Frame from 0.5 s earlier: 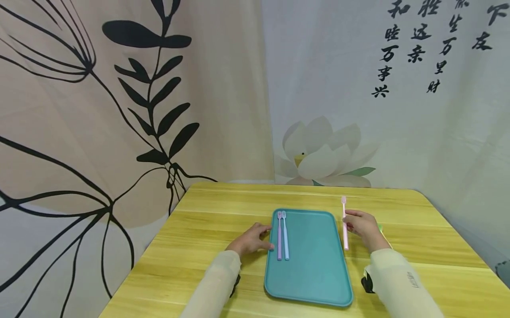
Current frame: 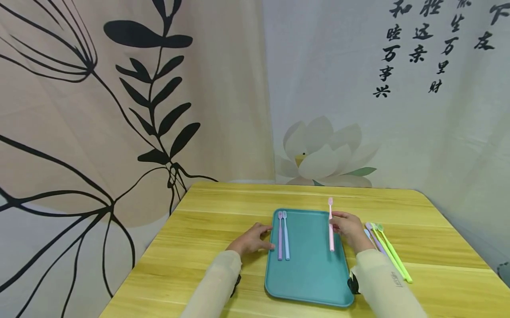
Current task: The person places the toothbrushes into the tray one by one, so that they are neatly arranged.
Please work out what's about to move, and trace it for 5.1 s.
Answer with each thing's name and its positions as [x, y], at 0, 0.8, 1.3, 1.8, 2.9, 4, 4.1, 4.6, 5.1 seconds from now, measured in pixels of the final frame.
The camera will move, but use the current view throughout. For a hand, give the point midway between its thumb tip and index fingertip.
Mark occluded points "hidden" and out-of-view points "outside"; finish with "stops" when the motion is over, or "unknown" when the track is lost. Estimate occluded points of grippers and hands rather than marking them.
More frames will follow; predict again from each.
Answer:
pink toothbrush: [331, 226] [314, 228] [304, 232] [297, 234] stops
right hand: [326, 217] [309, 220] [298, 222] [292, 224] [289, 229] [303, 219] [306, 218] [325, 212] [358, 211]

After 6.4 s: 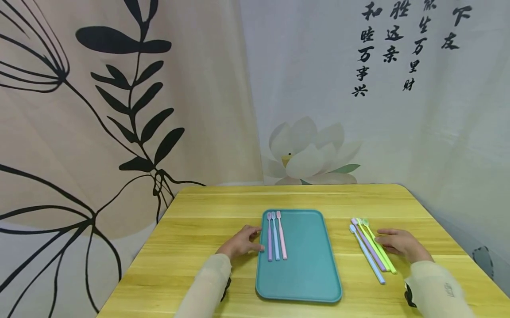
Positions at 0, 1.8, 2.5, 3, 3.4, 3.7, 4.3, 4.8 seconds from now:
lime green toothbrush: [380, 246] [381, 245] [381, 245] [383, 244] [382, 242] [381, 237] [372, 229] [360, 226]
right hand: [372, 235] [370, 237] [371, 236] [373, 235] [373, 232] [374, 227] [365, 220] [353, 216]

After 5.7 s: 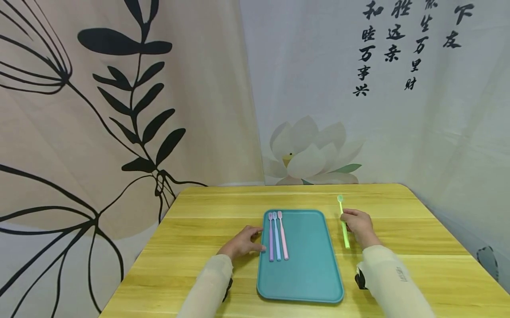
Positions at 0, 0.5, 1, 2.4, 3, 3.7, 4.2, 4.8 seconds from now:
lime green toothbrush: [343, 223] [321, 224] [300, 231] [290, 238] stops
right hand: [337, 214] [315, 214] [295, 222] [285, 232] [287, 229] [307, 210] [337, 204] [364, 213]

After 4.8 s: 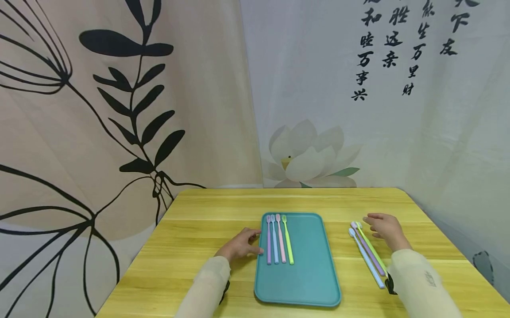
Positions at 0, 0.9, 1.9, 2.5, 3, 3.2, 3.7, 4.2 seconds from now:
lime green toothbrush: [374, 248] [374, 248] [374, 248] [375, 247] [375, 243] [377, 240] [370, 235] [358, 231]
right hand: [361, 216] [365, 233] [362, 237] [363, 237] [365, 233] [366, 230] [361, 224] [349, 221]

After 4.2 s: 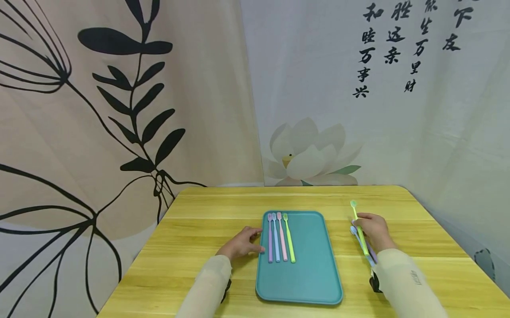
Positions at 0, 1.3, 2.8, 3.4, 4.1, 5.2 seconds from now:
lime green toothbrush: [360, 229] [325, 228] [299, 237] stops
right hand: [351, 219] [318, 218] [292, 228] [291, 230] [294, 226] [315, 212]

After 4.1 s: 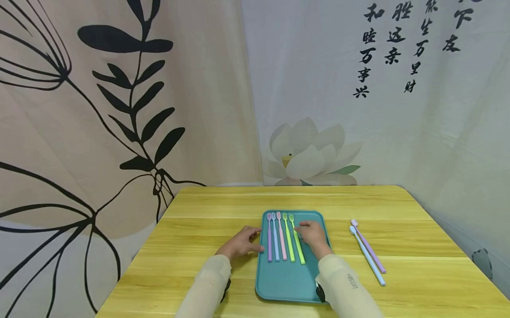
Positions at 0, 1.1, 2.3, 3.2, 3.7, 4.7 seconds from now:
right hand: [293, 226] [315, 212] [357, 221] [359, 235] [358, 237] [363, 234]

